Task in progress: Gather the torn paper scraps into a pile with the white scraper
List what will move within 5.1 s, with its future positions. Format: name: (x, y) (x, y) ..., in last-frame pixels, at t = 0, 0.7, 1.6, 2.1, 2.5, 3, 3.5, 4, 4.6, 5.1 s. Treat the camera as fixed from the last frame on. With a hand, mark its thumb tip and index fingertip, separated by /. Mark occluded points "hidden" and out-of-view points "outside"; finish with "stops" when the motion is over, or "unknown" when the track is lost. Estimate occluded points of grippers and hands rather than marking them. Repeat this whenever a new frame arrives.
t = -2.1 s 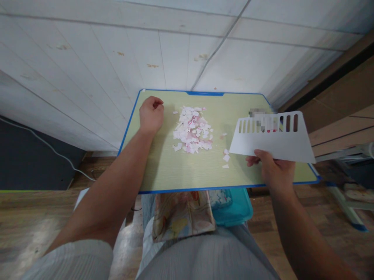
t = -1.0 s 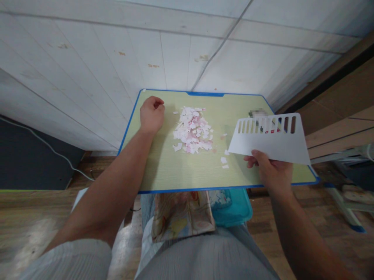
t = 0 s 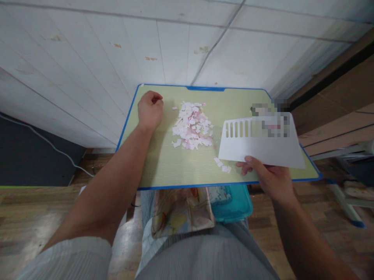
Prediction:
white slotted plastic scraper: (260, 142) (266, 155) (269, 156) (264, 138) (262, 153) (258, 147) (264, 152) (264, 141) (226, 120) (231, 121)
right hand: (246, 157)/(248, 172) (254, 165)/(259, 179) (256, 168)/(262, 183) (249, 152)/(251, 163) (252, 165)/(259, 178) (245, 162)/(251, 176) (253, 163)/(260, 178) (248, 155)/(252, 167) (214, 135)/(216, 142) (220, 137)/(222, 143)

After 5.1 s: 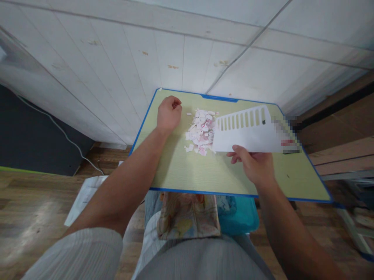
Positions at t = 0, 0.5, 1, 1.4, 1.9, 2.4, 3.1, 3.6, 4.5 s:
white slotted plastic scraper: (246, 132) (243, 132) (247, 134) (239, 138) (259, 150) (272, 158) (274, 164) (271, 164) (260, 164)
right hand: (233, 146)/(234, 152) (225, 146)/(225, 154) (230, 146)/(230, 154) (226, 153)/(230, 166) (245, 164)/(249, 175) (256, 171)/(261, 184) (261, 175)/(267, 187) (262, 177)/(268, 189) (244, 176)/(245, 190)

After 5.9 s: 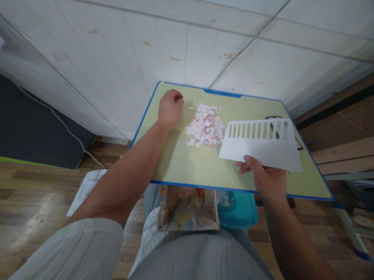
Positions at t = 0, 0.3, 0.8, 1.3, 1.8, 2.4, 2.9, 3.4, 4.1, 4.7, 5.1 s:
white slotted plastic scraper: (261, 145) (256, 153) (255, 161) (268, 149) (255, 141) (252, 157) (242, 158) (249, 152) (241, 157) (268, 150) (252, 137)
left hand: (179, 102)/(180, 100) (179, 102)/(181, 100) (181, 100)/(181, 99) (179, 102)/(181, 100) (179, 102)/(181, 99) (179, 103)/(181, 100) (179, 102)/(181, 100) (179, 101)/(181, 99) (178, 102)/(181, 99) (181, 110)/(184, 105) (181, 110)/(184, 105)
right hand: (244, 156)/(245, 168) (242, 164)/(242, 177) (238, 173)/(242, 191) (247, 157)/(249, 172) (239, 153)/(242, 166) (235, 170)/(240, 188) (229, 172)/(234, 190) (236, 163)/(238, 177) (229, 173)/(235, 190) (249, 160)/(250, 170) (235, 149)/(234, 158)

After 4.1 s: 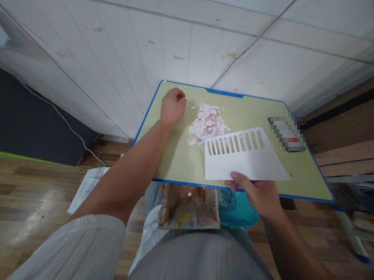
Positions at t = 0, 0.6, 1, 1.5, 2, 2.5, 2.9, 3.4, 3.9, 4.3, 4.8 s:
white slotted plastic scraper: (243, 157) (270, 151) (254, 137) (247, 147) (244, 159) (249, 156) (275, 143) (263, 151) (287, 138) (272, 141) (275, 148)
left hand: (181, 101)/(184, 98) (183, 109)/(186, 104) stops
right hand: (231, 173)/(237, 190) (251, 160)/(251, 171) (237, 149)/(236, 158) (232, 160)/(233, 171) (231, 172)/(235, 187) (237, 168)/(239, 180) (255, 152)/(252, 162) (250, 161)/(250, 175) (263, 142)/(263, 147) (257, 150)/(260, 153) (255, 157)/(253, 169)

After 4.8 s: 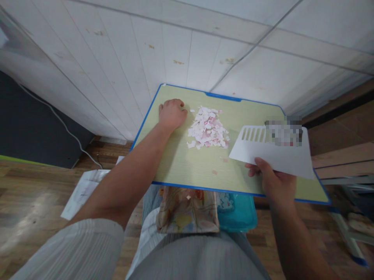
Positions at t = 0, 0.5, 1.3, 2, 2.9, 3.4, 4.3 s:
white slotted plastic scraper: (273, 151) (257, 160) (241, 164) (254, 156) (249, 157) (229, 145) (231, 156)
right hand: (254, 160)/(252, 171) (243, 169)/(243, 184) (228, 176)/(232, 196) (240, 165)/(243, 179) (235, 168)/(237, 183) (218, 154)/(220, 163) (220, 171)/(220, 173)

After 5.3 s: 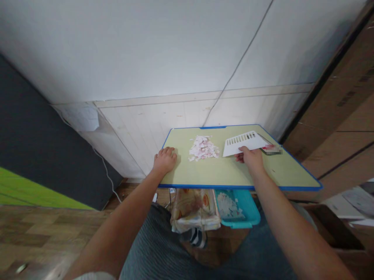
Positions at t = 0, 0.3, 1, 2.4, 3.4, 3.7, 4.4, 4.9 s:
white slotted plastic scraper: (243, 143) (246, 142) (222, 129) (221, 129) (208, 139) (209, 138) (209, 141) (208, 149)
pile of torn pink and white paper scraps: (203, 149) (203, 149) (203, 149) (199, 153) (194, 152) stops
left hand: (174, 154)/(175, 150) (174, 154)/(175, 151) (179, 136)/(181, 135) (176, 135)/(180, 134) (179, 136)/(183, 133) stops
right hand: (238, 148)/(238, 150) (237, 148)/(238, 149) (221, 134)/(221, 133) (213, 141)/(217, 147) (202, 150)/(211, 158) (202, 148)/(212, 155) (205, 152)/(212, 153) (210, 157)/(215, 158)

